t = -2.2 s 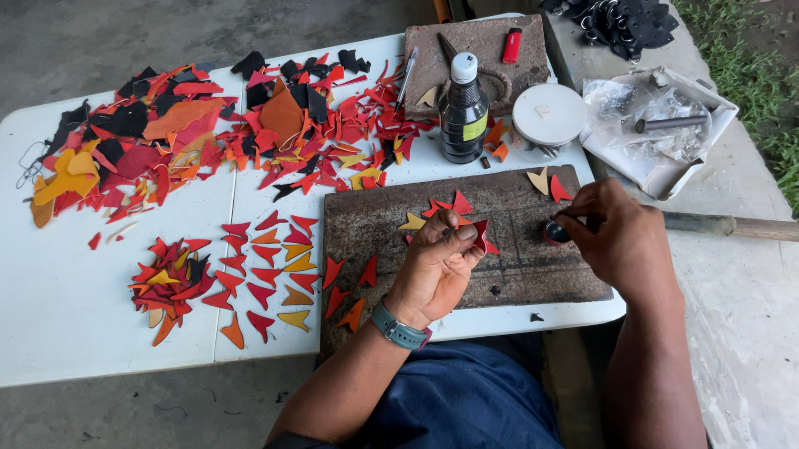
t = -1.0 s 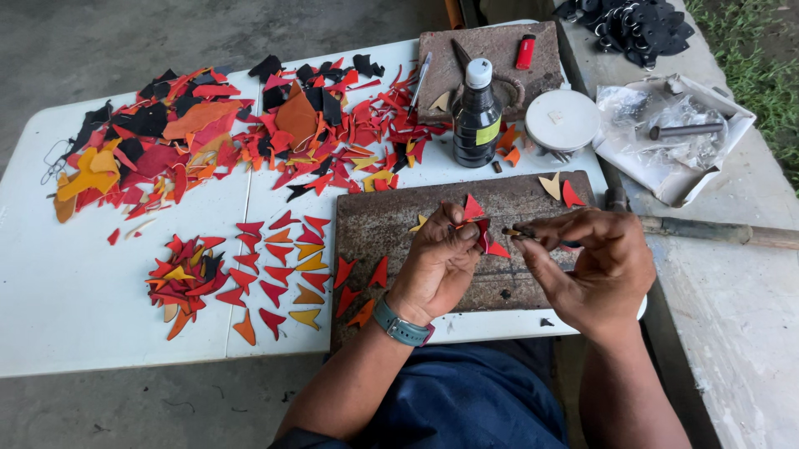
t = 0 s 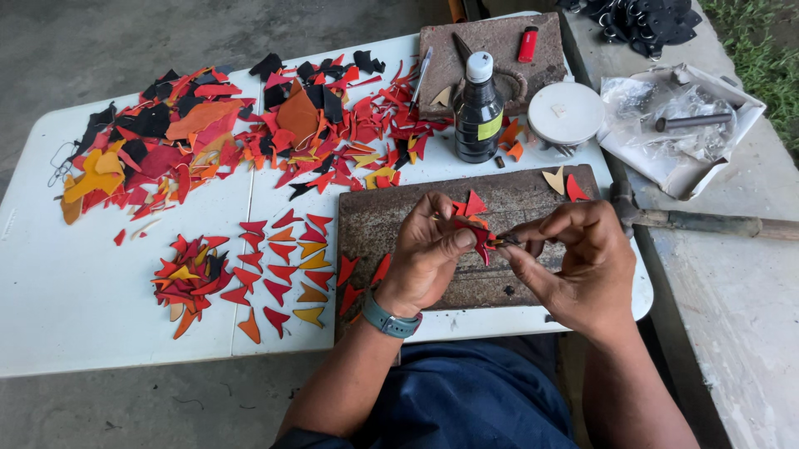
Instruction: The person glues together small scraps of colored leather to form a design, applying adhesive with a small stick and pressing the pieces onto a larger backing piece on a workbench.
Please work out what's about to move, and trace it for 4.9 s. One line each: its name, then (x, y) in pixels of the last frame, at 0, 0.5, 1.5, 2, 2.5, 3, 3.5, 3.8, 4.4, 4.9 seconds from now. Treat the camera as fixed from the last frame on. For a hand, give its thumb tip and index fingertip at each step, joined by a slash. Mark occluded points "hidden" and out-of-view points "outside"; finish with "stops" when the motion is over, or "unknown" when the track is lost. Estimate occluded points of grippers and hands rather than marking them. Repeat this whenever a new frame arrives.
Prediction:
small dark-tipped applicator stick: (504, 241) (503, 254) (582, 224) (688, 202) (697, 202) (693, 203) (685, 199) (676, 198) (684, 197) (683, 195)
crimson arrowhead leather piece: (479, 239) (473, 234) (465, 220) (537, 193) (545, 180) stops
left hand: (467, 234)/(447, 212) (463, 234)/(435, 210) (462, 219)/(434, 204) (543, 199)/(533, 167) (539, 176)/(546, 149) (550, 178)/(542, 147) (457, 142)/(490, 155) (356, 139)/(380, 118) (415, 203)/(415, 157) (318, 158)/(381, 151)
right hand: (510, 254)/(553, 231) (509, 266)/(545, 238) (600, 229)/(648, 212) (696, 211)/(759, 207) (704, 213)/(776, 203) (702, 209)/(772, 204) (689, 216)/(746, 212) (679, 217)/(722, 214) (688, 218)/(729, 214) (688, 217)/(725, 210)

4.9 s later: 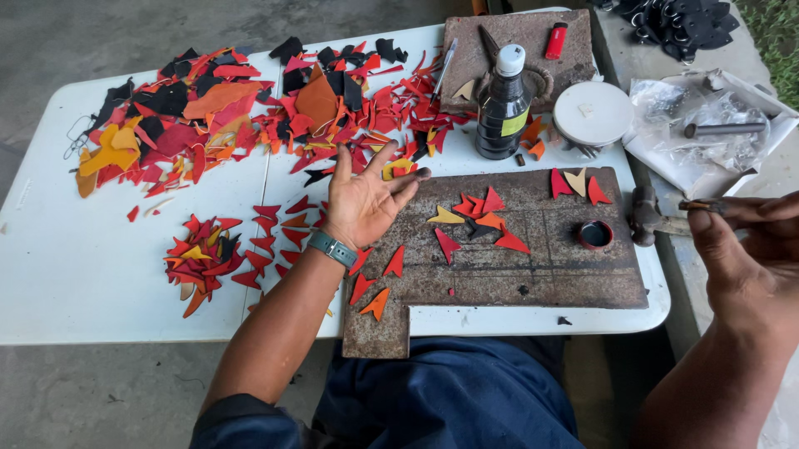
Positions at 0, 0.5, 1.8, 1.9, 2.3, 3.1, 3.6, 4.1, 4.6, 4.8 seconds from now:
small dark-tipped applicator stick: (705, 206) (706, 206) (631, 219) (628, 223) (611, 224) (593, 230) (598, 224) (577, 222) (566, 222) (565, 227)
yellow arrowhead leather piece: (444, 217) (444, 217) (443, 199) (443, 198) (409, 203) (451, 209) (541, 232) (553, 245) (550, 240) (545, 229)
left hand: (335, 146)/(397, 144) (423, 200)/(427, 154) (440, 209)/(448, 181) (435, 203)/(443, 176) (405, 212)/(405, 194) (444, 215)/(441, 206) (525, 230)/(522, 207) (538, 239)/(529, 202) (537, 233)/(526, 201) (535, 221)/(521, 190)
right hand: (709, 228)/(748, 224) (707, 227)/(750, 225) (638, 224)/(647, 209) (633, 227)/(632, 213) (613, 229)/(614, 214) (602, 232)/(599, 222) (603, 235)/(611, 219) (586, 230)/(629, 204) (575, 233)/(618, 207) (574, 238)/(614, 213)

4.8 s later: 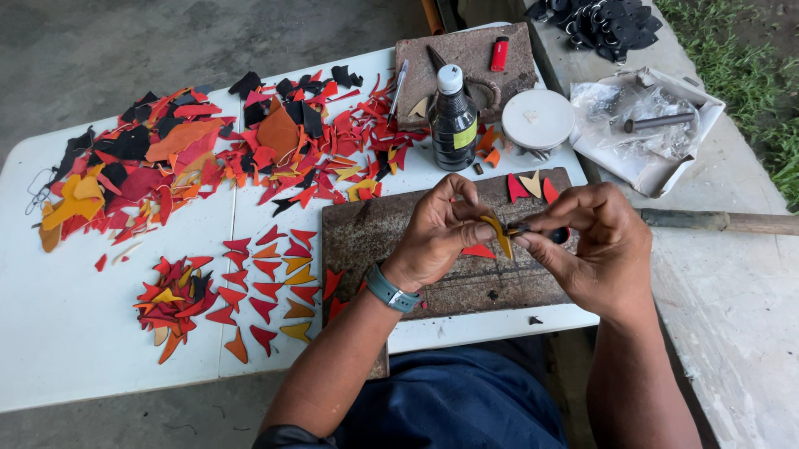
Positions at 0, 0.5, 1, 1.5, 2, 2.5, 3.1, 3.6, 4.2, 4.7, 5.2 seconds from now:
small dark-tipped applicator stick: (517, 229) (528, 244) (514, 246) (519, 220) (522, 258) (547, 251) (511, 242) (512, 230) (502, 223) (492, 234) (490, 254)
yellow arrowhead leather piece: (498, 233) (486, 227) (490, 232) (495, 256) (485, 211) (491, 260) (488, 253) (485, 248) (480, 239) (473, 228) (466, 227)
left hand: (489, 227)/(474, 198) (474, 222)/(460, 197) (475, 228)/(464, 200) (480, 255)/(476, 213) (472, 213)/(455, 183) (483, 265)/(465, 221) (477, 260)/(456, 222) (475, 252)/(456, 217) (466, 242)/(453, 214) (463, 234)/(448, 207) (458, 231)/(446, 205)
right hand: (527, 239)/(559, 212) (536, 255)/(564, 232) (523, 256)/(553, 232) (530, 232)/(562, 210) (533, 264)/(553, 231) (552, 253)/(578, 222) (520, 250)/(545, 226) (520, 239)/(557, 214) (510, 235)/(554, 210) (499, 244)/(534, 220) (498, 265)/(534, 245)

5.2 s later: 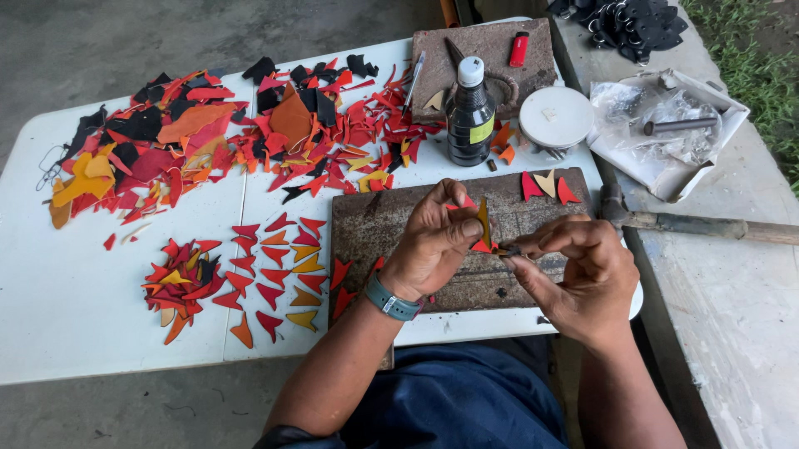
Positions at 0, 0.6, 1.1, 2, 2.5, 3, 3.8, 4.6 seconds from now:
small dark-tipped applicator stick: (507, 251) (538, 219) (524, 260) (509, 234) (512, 233) (504, 241) (502, 246) (503, 249)
yellow arrowhead leather piece: (483, 222) (480, 234) (474, 214) (487, 243) (484, 237) (485, 235) (484, 235) (485, 249)
left hand: (474, 226)/(463, 199) (471, 241)/(461, 204) (470, 225)/(455, 192) (472, 242)/(470, 209) (471, 239)/(469, 209) (469, 236)/(465, 208) (473, 236)/(464, 215) (472, 244)/(454, 210)
right hand: (515, 261)/(554, 243) (542, 228)/(588, 214) (537, 265)/(556, 231) (520, 243)/(553, 222) (515, 248)/(554, 231) (507, 253)/(547, 236) (507, 257)/(550, 243) (511, 258)/(549, 229)

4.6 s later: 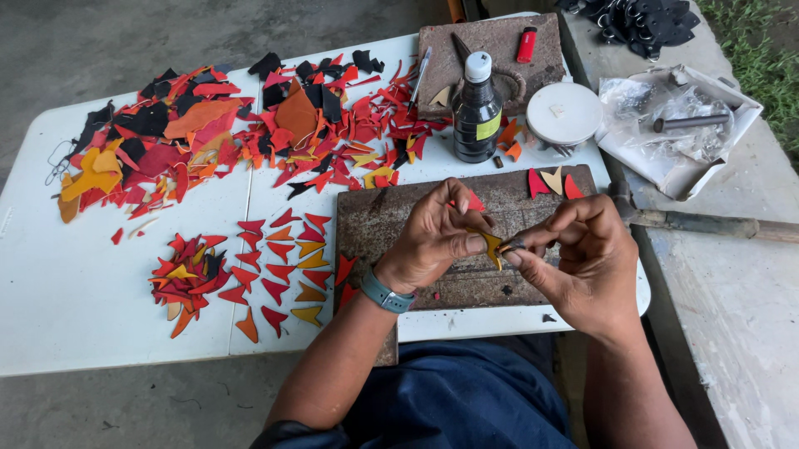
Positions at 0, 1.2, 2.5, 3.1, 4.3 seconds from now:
small dark-tipped applicator stick: (509, 246) (511, 246) (681, 210) (629, 205) (609, 211)
yellow arrowhead leather piece: (492, 246) (480, 224) (538, 181) (525, 184) (525, 184)
left hand: (478, 241)/(461, 207) (468, 225)/(444, 195) (521, 167)/(543, 146) (471, 191)/(496, 179) (503, 247)/(508, 233)
right hand: (518, 255)/(557, 226) (519, 259)/(558, 227) (687, 212)/(751, 211) (634, 211)/(641, 204) (611, 218)/(617, 201)

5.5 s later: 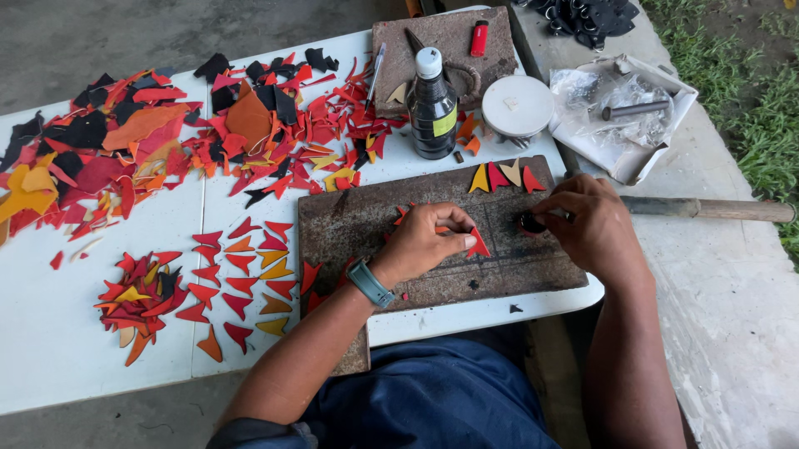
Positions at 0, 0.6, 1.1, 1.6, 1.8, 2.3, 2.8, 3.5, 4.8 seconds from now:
small dark-tipped applicator stick: (538, 215) (547, 207) (512, 219) (501, 219) (499, 218) (497, 236) (484, 253) (515, 239) (499, 239)
bright red arrowhead leather piece: (477, 244) (480, 242) (491, 241) (492, 241) (491, 242) (467, 225) (477, 206) (471, 231) (482, 250)
left hand: (474, 242)/(472, 232) (475, 239)/(469, 214) (481, 239)/(465, 208) (481, 238)/(462, 211) (481, 239)/(461, 213) (459, 221)/(437, 200) (461, 202)/(438, 178) (461, 241)/(444, 197) (473, 256)/(455, 213)
right hand: (542, 218)/(541, 209) (552, 216)/(553, 204) (523, 227)/(557, 203) (510, 227)/(549, 201) (507, 227)/(543, 200) (503, 245)/(533, 218) (494, 265)/(485, 242) (521, 252)/(526, 224) (509, 247)/(536, 210)

